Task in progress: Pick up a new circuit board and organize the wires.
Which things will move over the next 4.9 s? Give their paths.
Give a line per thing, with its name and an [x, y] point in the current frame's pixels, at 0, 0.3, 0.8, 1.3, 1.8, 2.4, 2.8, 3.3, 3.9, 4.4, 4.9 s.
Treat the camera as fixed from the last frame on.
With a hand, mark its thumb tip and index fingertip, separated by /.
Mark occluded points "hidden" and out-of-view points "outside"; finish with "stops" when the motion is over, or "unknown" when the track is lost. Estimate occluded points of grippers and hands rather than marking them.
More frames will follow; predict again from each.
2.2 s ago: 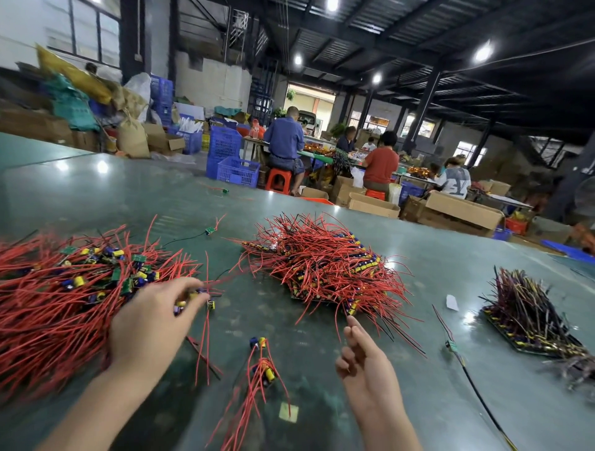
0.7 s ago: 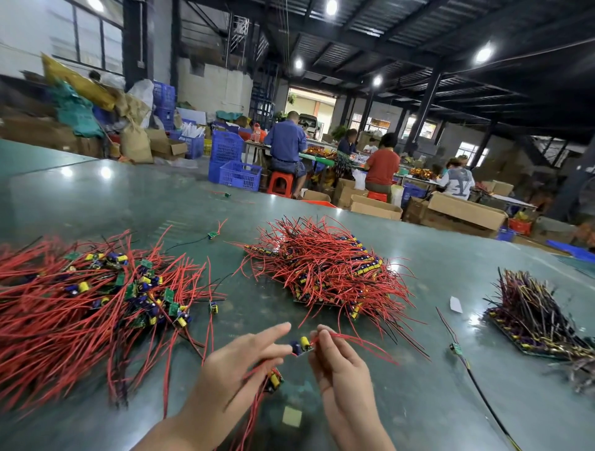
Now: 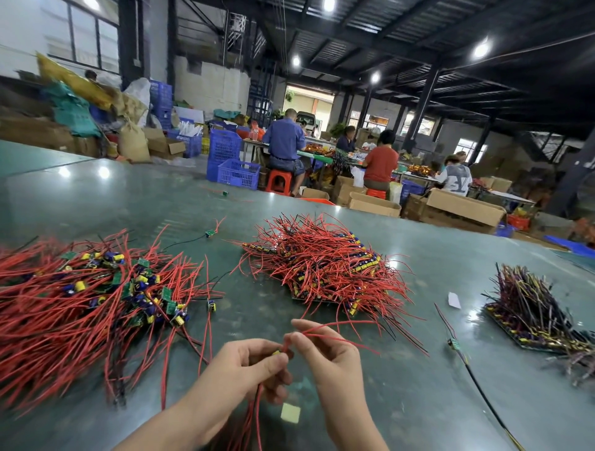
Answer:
small circuit board with red and black wires: [278, 353] [274, 355] [246, 352] [237, 349] [232, 344] [235, 348] [236, 347] [250, 325] [269, 357] [252, 341] [257, 346]
left hand: [288, 364]/[292, 359] [284, 364]/[288, 364] [274, 344]/[258, 365] [275, 343]/[242, 357] [267, 336]/[234, 353] [271, 339]/[245, 354] [272, 340]/[245, 357] [247, 327]/[261, 329] [271, 354]/[279, 358] [254, 339]/[262, 346] [266, 351]/[270, 352]
right hand: [288, 339]/[289, 327] [296, 340]/[291, 337] [296, 342]/[293, 350] [307, 334]/[301, 349] [326, 319]/[312, 320] [335, 319]/[321, 313] [344, 320]/[336, 314] [328, 317]/[317, 301] [284, 341]/[276, 354] [325, 328]/[314, 328] [350, 313]/[334, 305]

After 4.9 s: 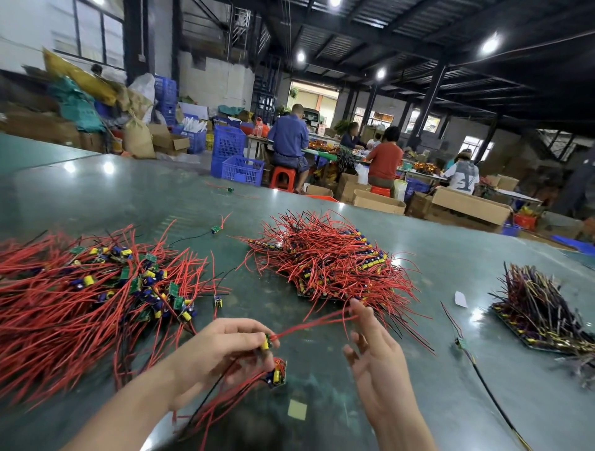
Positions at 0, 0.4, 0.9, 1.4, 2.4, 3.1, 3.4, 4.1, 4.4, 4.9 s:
small circuit board with red and black wires: [265, 343] [239, 298] [300, 343] [291, 353] [286, 350] [272, 346] [264, 344] [227, 326] [221, 321] [210, 313]
small circuit board with red and black wires: [277, 376] [277, 376] [277, 376] [277, 376] [277, 376] [277, 376] [277, 376] [277, 376] [274, 376] [287, 345]
small circuit board with red and black wires: [276, 367] [276, 367] [276, 367] [276, 367] [276, 367] [276, 367] [276, 367] [276, 367] [273, 367] [274, 345]
left hand: [275, 348]/[279, 349] [234, 301]/[232, 290] [297, 360]/[298, 353] [305, 360]/[304, 363] [291, 344]/[281, 377] [280, 339]/[262, 375] [278, 335]/[251, 368] [247, 310]/[238, 324] [217, 335]/[215, 298] [262, 354]/[278, 347]
right hand: [359, 312]/[343, 303] [332, 320]/[316, 325] [302, 329]/[294, 326] [291, 339]/[291, 333] [286, 341]/[287, 329] [312, 328]/[310, 328] [337, 322]/[336, 319] [316, 324]/[319, 312] [257, 388]/[268, 349] [282, 354]/[288, 318]

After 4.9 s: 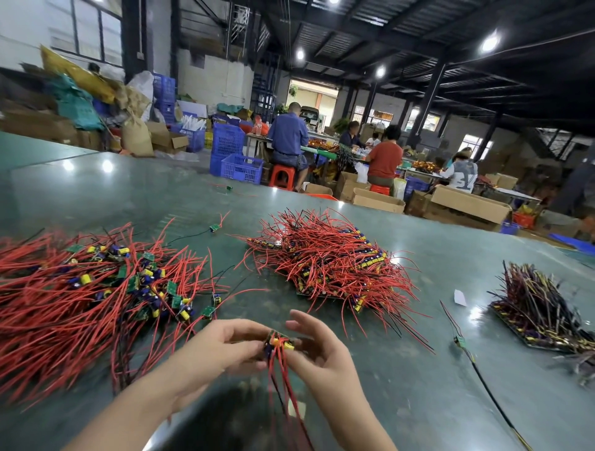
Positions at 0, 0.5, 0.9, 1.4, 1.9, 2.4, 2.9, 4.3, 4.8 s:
small circuit board with red and black wires: [285, 344] [286, 343] [286, 344] [296, 338] [278, 349] [294, 350] [279, 353] [287, 350] [298, 352]
left hand: [260, 353]/[277, 345] [277, 360]/[277, 347] [275, 348]/[287, 345] [272, 344]/[289, 325] [289, 354]/[290, 355] [291, 351]/[288, 373] [289, 348]/[274, 368] [289, 349]/[285, 380] [300, 340]/[298, 374]
right hand: [280, 353]/[286, 316] [279, 352]/[274, 355] [279, 352]/[266, 351] [290, 341]/[286, 333] [285, 335]/[275, 335] [302, 333]/[285, 330] [299, 335]/[300, 322] [296, 338]/[282, 337] [308, 331]/[296, 330]

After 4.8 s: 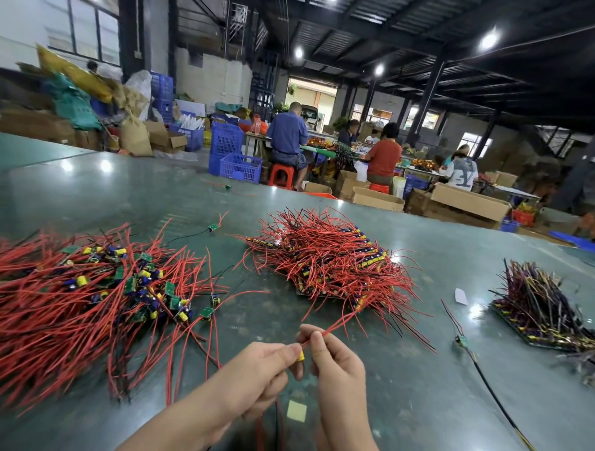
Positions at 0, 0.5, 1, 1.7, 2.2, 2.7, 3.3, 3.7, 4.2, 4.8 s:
small circuit board with red and black wires: [298, 355] [297, 363] [287, 357] [286, 360] [287, 363] [275, 340] [276, 311] [300, 351] [291, 356] [280, 355]
left hand: [301, 342]/[299, 377] [301, 354]/[298, 388] [297, 355]/[289, 388] [290, 345]/[291, 382] [292, 349]/[290, 385] [276, 327]/[293, 354] [270, 338]/[282, 300] [295, 367]/[297, 333] [302, 358]/[304, 375] [299, 337]/[282, 380]
right hand: [308, 332]/[296, 331] [352, 325]/[339, 318] [359, 319]/[343, 316] [367, 315]/[356, 313] [361, 318]/[351, 313] [365, 307]/[347, 301] [306, 321]/[282, 335] [299, 336]/[291, 333] [295, 337]/[294, 341] [316, 322]/[312, 324]

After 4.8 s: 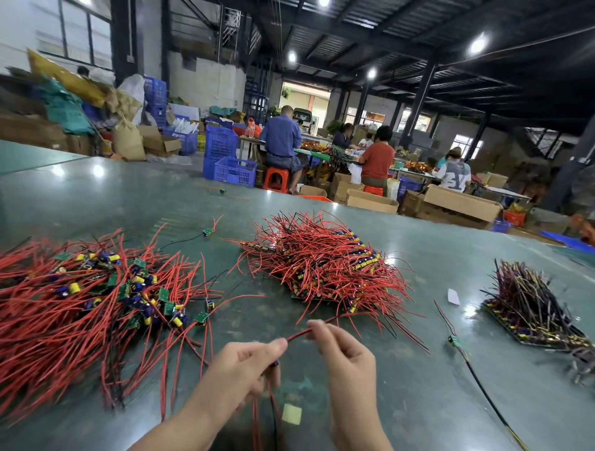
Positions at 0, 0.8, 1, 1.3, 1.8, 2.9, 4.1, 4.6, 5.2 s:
small circuit board with red and black wires: [273, 358] [243, 354] [240, 350] [200, 309] hidden hidden hidden hidden hidden
small circuit board with red and black wires: [263, 369] [263, 369] [263, 369] [263, 369] [263, 378] [289, 357] [284, 357] [262, 356] [241, 351]
left hand: [292, 340]/[275, 384] [273, 338]/[244, 379] [270, 334]/[240, 374] [217, 294]/[202, 291] [276, 377]/[272, 353] [294, 363]/[296, 387] [288, 352]/[293, 375] [281, 345]/[279, 369] [268, 336]/[258, 360]
right hand: [309, 325]/[305, 326] [341, 322]/[330, 320] [343, 321]/[328, 323] [312, 329]/[301, 328] [303, 341]/[290, 339] [292, 340]/[290, 349] [291, 335]/[294, 345] [303, 327]/[302, 348] [317, 325]/[312, 330]

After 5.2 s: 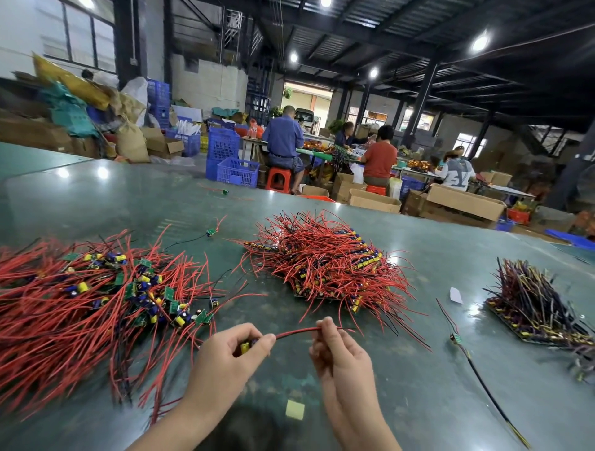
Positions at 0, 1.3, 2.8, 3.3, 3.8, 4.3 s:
small circuit board with red and black wires: [245, 348] [285, 340] [275, 349] [257, 344] [274, 360] [273, 355]
left hand: [272, 333]/[262, 357] [285, 361]/[288, 339] [284, 354]/[273, 357] [271, 336]/[267, 346] [280, 350]/[278, 360] [286, 353]/[271, 366]
right hand: [320, 323]/[315, 327] [288, 338]/[271, 331] [282, 347]/[277, 354] [285, 334]/[279, 350] [287, 341]/[282, 338] [284, 349]/[286, 353]

